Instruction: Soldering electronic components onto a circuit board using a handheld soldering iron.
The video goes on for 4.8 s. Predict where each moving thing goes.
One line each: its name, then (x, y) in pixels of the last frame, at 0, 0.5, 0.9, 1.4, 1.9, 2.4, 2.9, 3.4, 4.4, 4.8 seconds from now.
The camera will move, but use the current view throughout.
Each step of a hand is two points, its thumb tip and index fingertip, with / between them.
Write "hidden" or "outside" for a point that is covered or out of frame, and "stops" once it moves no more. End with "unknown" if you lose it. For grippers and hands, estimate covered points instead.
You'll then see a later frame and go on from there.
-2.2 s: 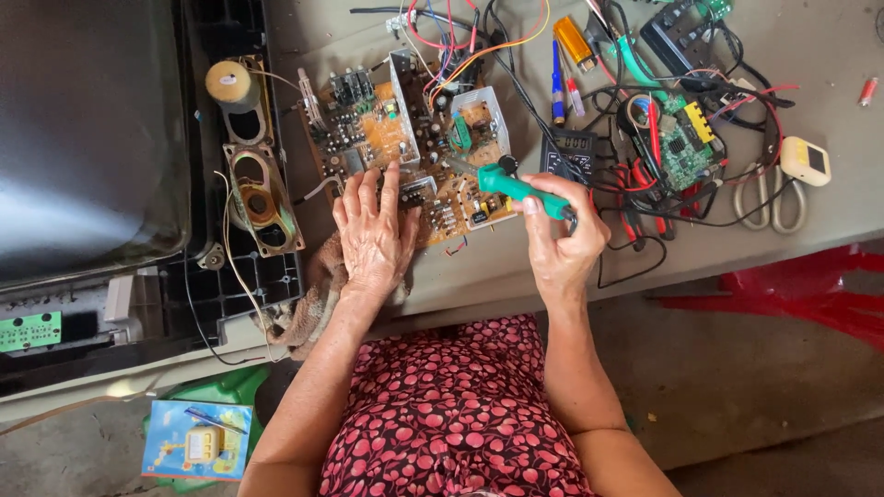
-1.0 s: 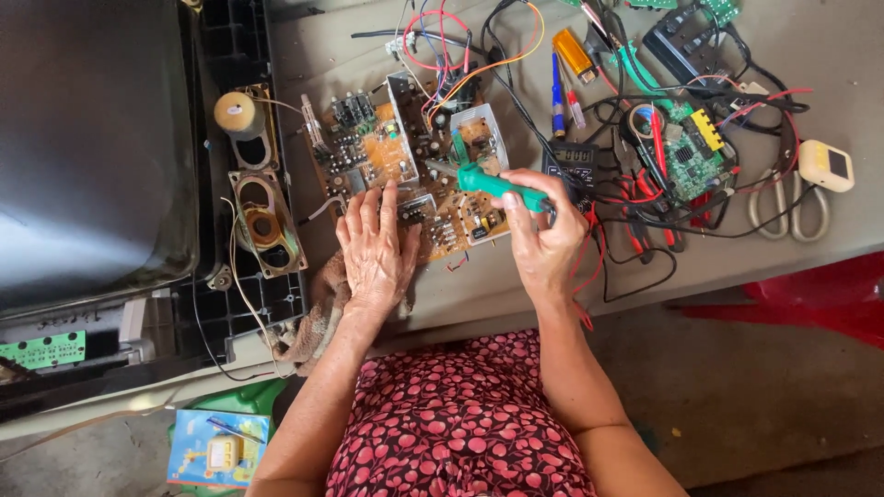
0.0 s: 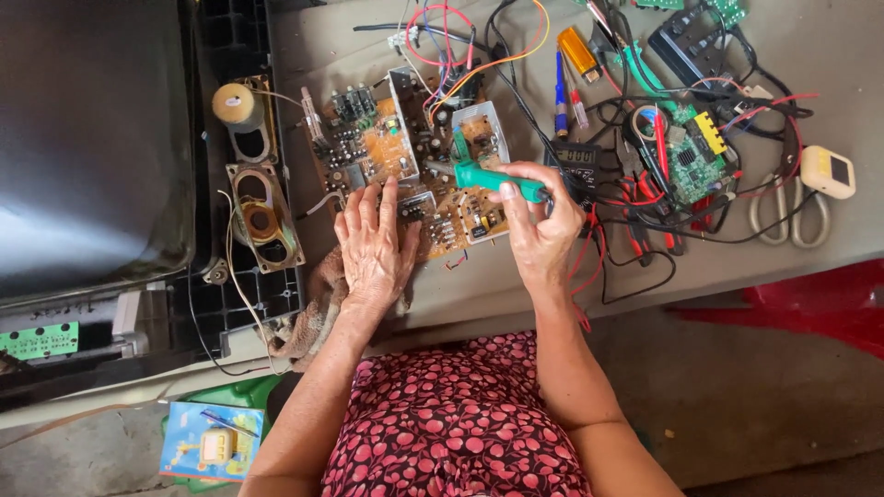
green-handled soldering iron: (486, 179) (492, 174) (419, 197) (389, 210) (340, 188) (335, 182) (347, 175) (327, 172) (303, 189) (275, 197)
small cream and yellow digital timer: (827, 171) (827, 171) (827, 171) (827, 171) (827, 171) (827, 171) (827, 174) (874, 159) (842, 166) (842, 166)
left hand: (417, 225)/(390, 179) (410, 228)/(382, 180) (398, 240)/(389, 213) (413, 230)/(409, 181) (365, 175)/(344, 150) (347, 165)/(340, 156) (362, 170)/(353, 157) (343, 168)/(330, 154) (309, 196)/(316, 170) (281, 203)/(289, 180)
right hand: (505, 183)/(503, 172) (529, 182)/(530, 169) (434, 218)/(445, 199) (389, 266)/(400, 213) (589, 225)/(587, 205) (791, 206)/outside (803, 195)/(852, 158) (845, 161)/outside (559, 265)/(555, 247) (634, 196)/(596, 182)

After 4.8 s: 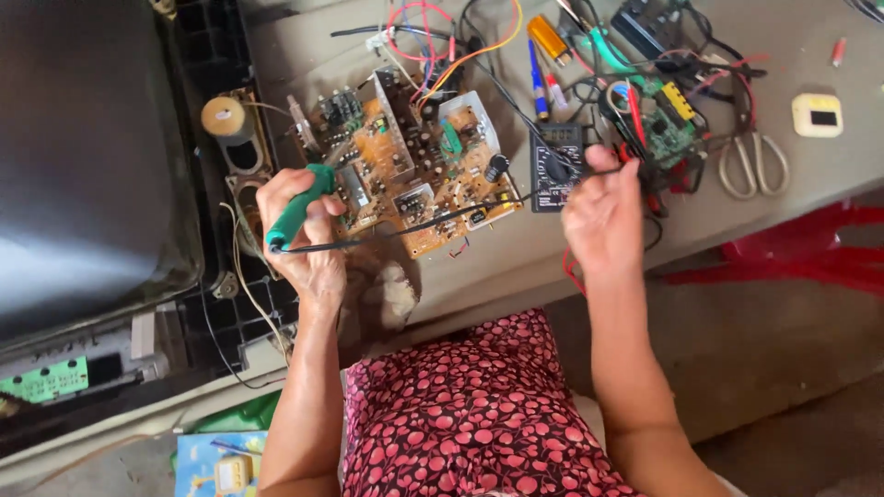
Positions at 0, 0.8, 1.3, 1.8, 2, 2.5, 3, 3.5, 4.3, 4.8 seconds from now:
green-handled soldering iron: (304, 197) (302, 174) (311, 181) (318, 179) (317, 179) (322, 177) (329, 167) (326, 178) (324, 181) (315, 170)
left hand: (313, 202)/(314, 180) (315, 172)/(310, 155) (311, 177)/(317, 166) (318, 175)/(326, 164) (321, 175)/(325, 164) (338, 167)/(328, 155) (345, 159)/(335, 144) (339, 169)/(332, 156) (343, 173)/(331, 161) (329, 160)/(324, 156)
right hand: (631, 162)/(594, 154) (515, 218)/(498, 209) (458, 229)/(445, 211) (414, 218)/(408, 191) stops

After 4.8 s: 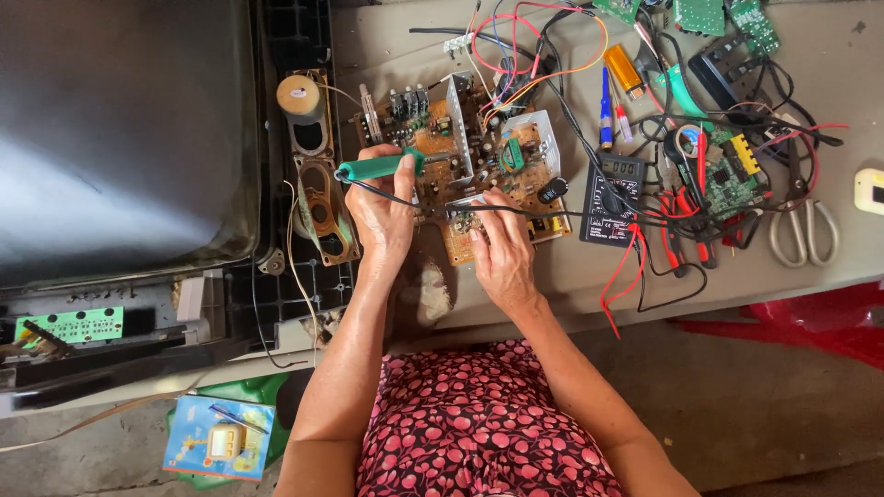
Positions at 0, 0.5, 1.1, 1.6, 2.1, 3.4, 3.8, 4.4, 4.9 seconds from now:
green-handled soldering iron: (391, 164) (403, 183) (423, 191) (411, 191) (404, 175) (416, 168) (414, 144) (420, 123) (422, 119)
left hand: (408, 156)/(402, 152) (420, 175)/(410, 166) (440, 186)/(430, 177) (429, 184)/(419, 175) (420, 168)/(410, 159) (431, 167)/(419, 155) (426, 139)/(419, 129) (434, 122)/(422, 108) (432, 119)/(423, 106)
right hand: (473, 228)/(470, 202) (475, 228)/(471, 202) (476, 226)/(475, 202) (474, 226)/(474, 201) (468, 229)/(469, 203) (458, 206)/(467, 173) stops

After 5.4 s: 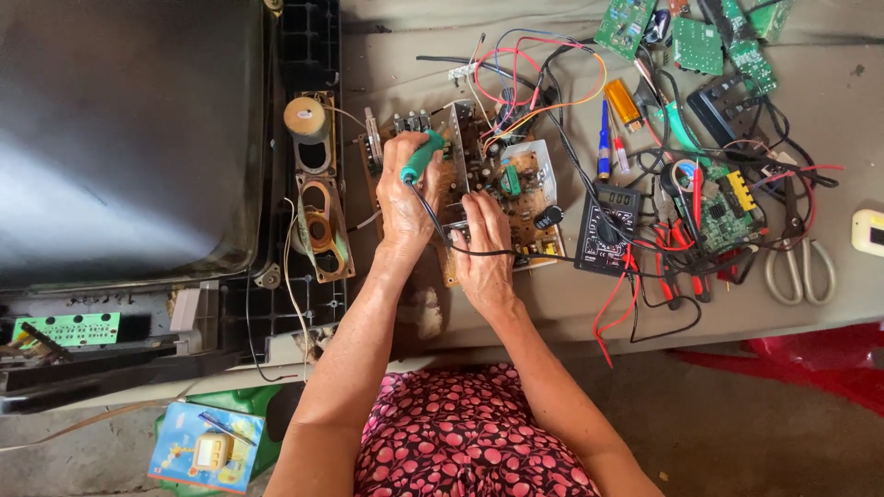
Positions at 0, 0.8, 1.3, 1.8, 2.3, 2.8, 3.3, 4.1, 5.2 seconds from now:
green-handled soldering iron: (425, 152) (415, 159) (413, 177) (418, 201) (417, 206) (419, 194) (413, 198) stops
left hand: (439, 152)/(428, 140) (429, 158)/(420, 148) (425, 179)/(419, 163) (433, 202)/(423, 187) (430, 205)/(422, 189) (432, 193)/(424, 181) (425, 198)/(417, 186) stops

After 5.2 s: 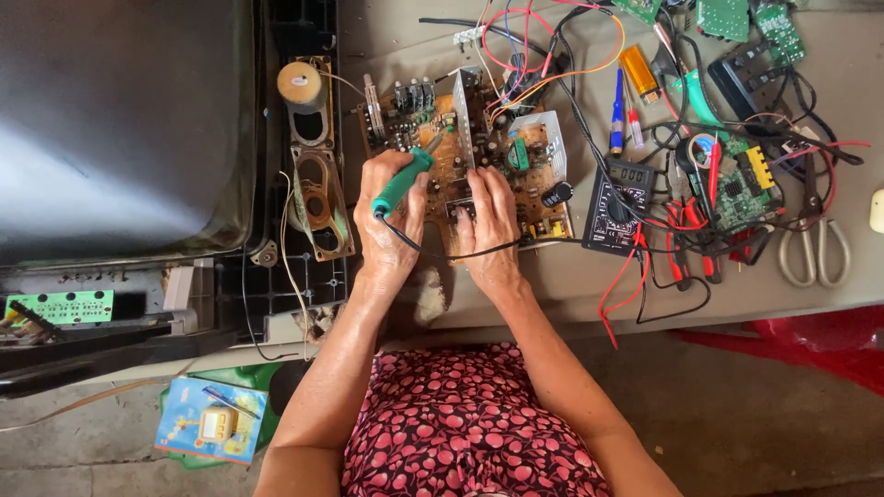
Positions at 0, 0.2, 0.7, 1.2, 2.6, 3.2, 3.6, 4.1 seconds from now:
green-handled soldering iron: (409, 174) (411, 174) (420, 177) (410, 181) (403, 166) (397, 164) (394, 142) (416, 124)
left hand: (423, 173)/(413, 159) (424, 174)/(417, 161) (435, 174)/(426, 159) (422, 178)/(416, 163) (419, 167)/(411, 152) (412, 162)/(406, 148) (411, 140)/(404, 127) (430, 126)/(422, 107)

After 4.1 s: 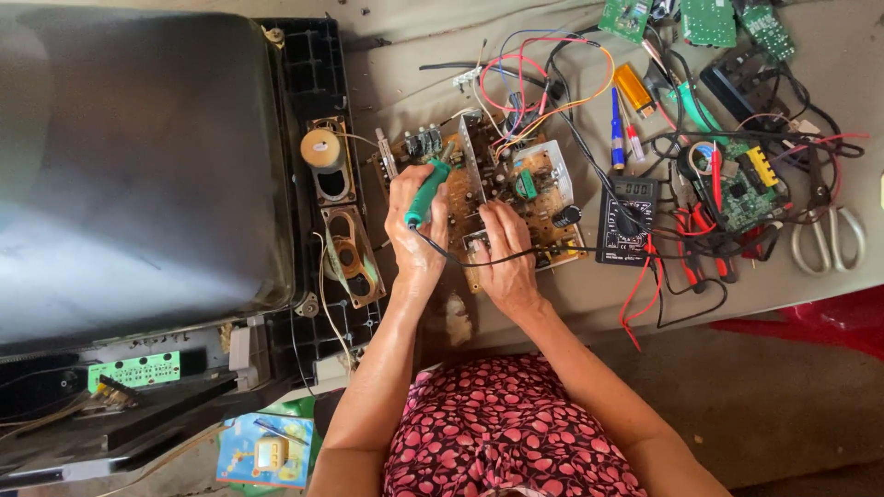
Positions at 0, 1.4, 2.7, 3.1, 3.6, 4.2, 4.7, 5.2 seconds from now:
green-handled soldering iron: (431, 185) (440, 182) (414, 222) (409, 209) (409, 208) (410, 210) (410, 230) (411, 230)
left hand: (444, 184)/(435, 170) (455, 182)/(444, 166) (428, 219)/(414, 202) (421, 203)/(411, 189) (422, 205)/(412, 191) (421, 201)/(409, 188) (424, 227)/(412, 211) (423, 228)/(414, 213)

